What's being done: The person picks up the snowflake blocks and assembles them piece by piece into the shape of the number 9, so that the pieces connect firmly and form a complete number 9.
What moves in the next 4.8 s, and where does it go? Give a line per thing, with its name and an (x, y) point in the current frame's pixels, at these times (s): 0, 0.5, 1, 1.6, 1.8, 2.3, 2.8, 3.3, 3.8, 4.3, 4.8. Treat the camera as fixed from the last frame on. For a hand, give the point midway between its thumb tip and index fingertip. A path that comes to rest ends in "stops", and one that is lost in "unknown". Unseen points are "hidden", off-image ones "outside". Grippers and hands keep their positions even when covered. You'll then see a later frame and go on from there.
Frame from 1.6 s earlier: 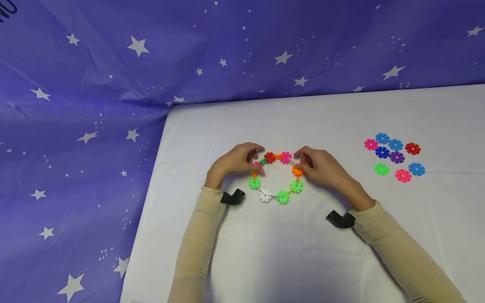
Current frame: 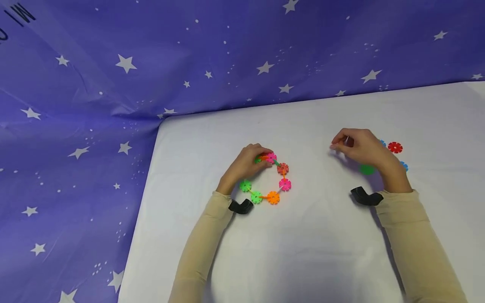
multicolored snowflake block ring: (265, 178) (271, 177) (273, 178) (277, 179) stops
hot pink snowflake block: hidden (356, 145) (357, 145) (304, 157) stops
left hand: (271, 159) (283, 159) (285, 161) (291, 162) (291, 162) (290, 163) (292, 164) (294, 163) (290, 162) (291, 164) (288, 161)
right hand: (333, 148) (358, 146) (357, 147) (309, 157) (303, 160) (307, 160) (303, 162) (303, 162) (300, 160) (302, 161) (349, 143)

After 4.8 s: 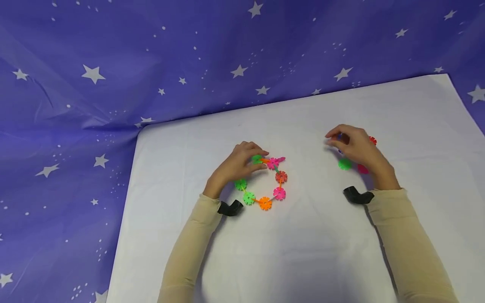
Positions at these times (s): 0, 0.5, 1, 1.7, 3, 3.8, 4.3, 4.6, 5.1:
light blue snowflake block: (340, 134) (340, 135) (300, 150) (290, 159) stops
light blue snowflake block: (353, 140) (353, 140) (353, 140) (353, 140) (353, 140) (332, 139) (301, 154) stops
left hand: (268, 162) (281, 161) (279, 162) (279, 162) (281, 162) (292, 159) stops
right hand: (325, 140) (343, 135) (302, 148) (290, 158) (356, 139) (335, 139) (304, 155) stops

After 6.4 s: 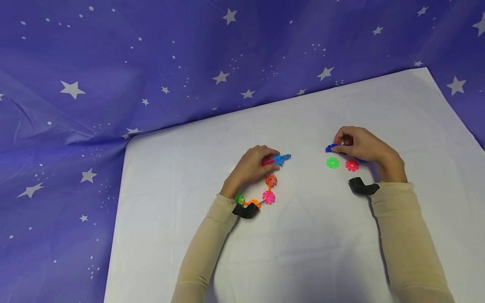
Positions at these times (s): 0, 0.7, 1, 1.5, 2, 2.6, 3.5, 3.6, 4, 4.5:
dark blue snowflake block: (332, 148) (298, 153) (296, 154) (295, 155) (293, 157) stops
left hand: (279, 161) (281, 161) (281, 162) (280, 162) (281, 163) (272, 159) (256, 167) (256, 168) (256, 167) (259, 164)
right hand: (334, 147) (298, 151) (296, 152) (295, 154) (293, 153) (291, 153) (280, 163) stops

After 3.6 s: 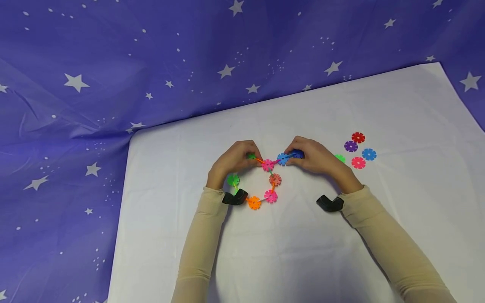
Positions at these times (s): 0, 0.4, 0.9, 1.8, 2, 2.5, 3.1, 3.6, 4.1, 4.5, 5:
green snowflake block: (340, 158) (340, 158) (340, 158) (340, 158) (340, 158) (338, 150) (310, 155) (309, 154) (309, 153) (306, 154) (304, 157)
left hand: (260, 164) (260, 164) (264, 160) (273, 165) (284, 162) (296, 159) (296, 157) (280, 158) (290, 158) (297, 154) (297, 155)
right hand: (285, 160) (285, 160) (285, 160) (337, 150) (340, 158) (335, 154) (310, 157) (309, 157) (307, 155) (306, 156) (306, 161)

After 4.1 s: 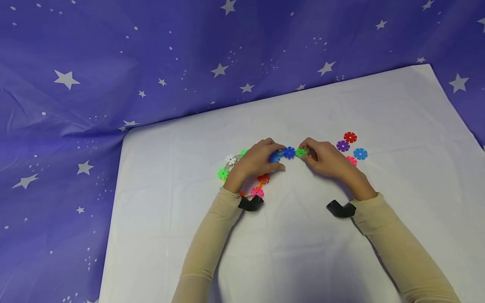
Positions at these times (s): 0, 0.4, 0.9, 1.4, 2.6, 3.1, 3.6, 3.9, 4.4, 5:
dark blue snowflake block: (289, 152) (288, 153) (289, 154) (287, 153) (283, 153) (280, 152) stops
purple snowflake block: (343, 146) (343, 146) (343, 146) (343, 146) (306, 157) (304, 156) (303, 155) (302, 154) (301, 157) (301, 157)
left hand: (283, 157) (290, 153) stops
right hand: (300, 154) (299, 156) (299, 160) (327, 147) (307, 159) (304, 159) (302, 156) (300, 155) stops

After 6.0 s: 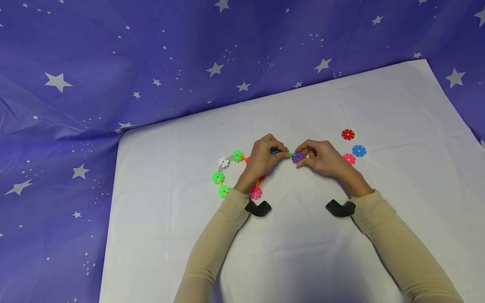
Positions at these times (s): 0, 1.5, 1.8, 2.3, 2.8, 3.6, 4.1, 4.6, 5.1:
coral pink snowflake block: (349, 159) (348, 158) (329, 158) (305, 162) (304, 162) (301, 162) (302, 159) stops
left hand: (289, 154) (284, 154) (294, 160) (293, 159) (293, 159) (292, 160) (293, 158) (291, 156) (302, 157)
right hand: (296, 159) (348, 160) (331, 158) (307, 164) (306, 167) (303, 167) (303, 164) (347, 135) (346, 143)

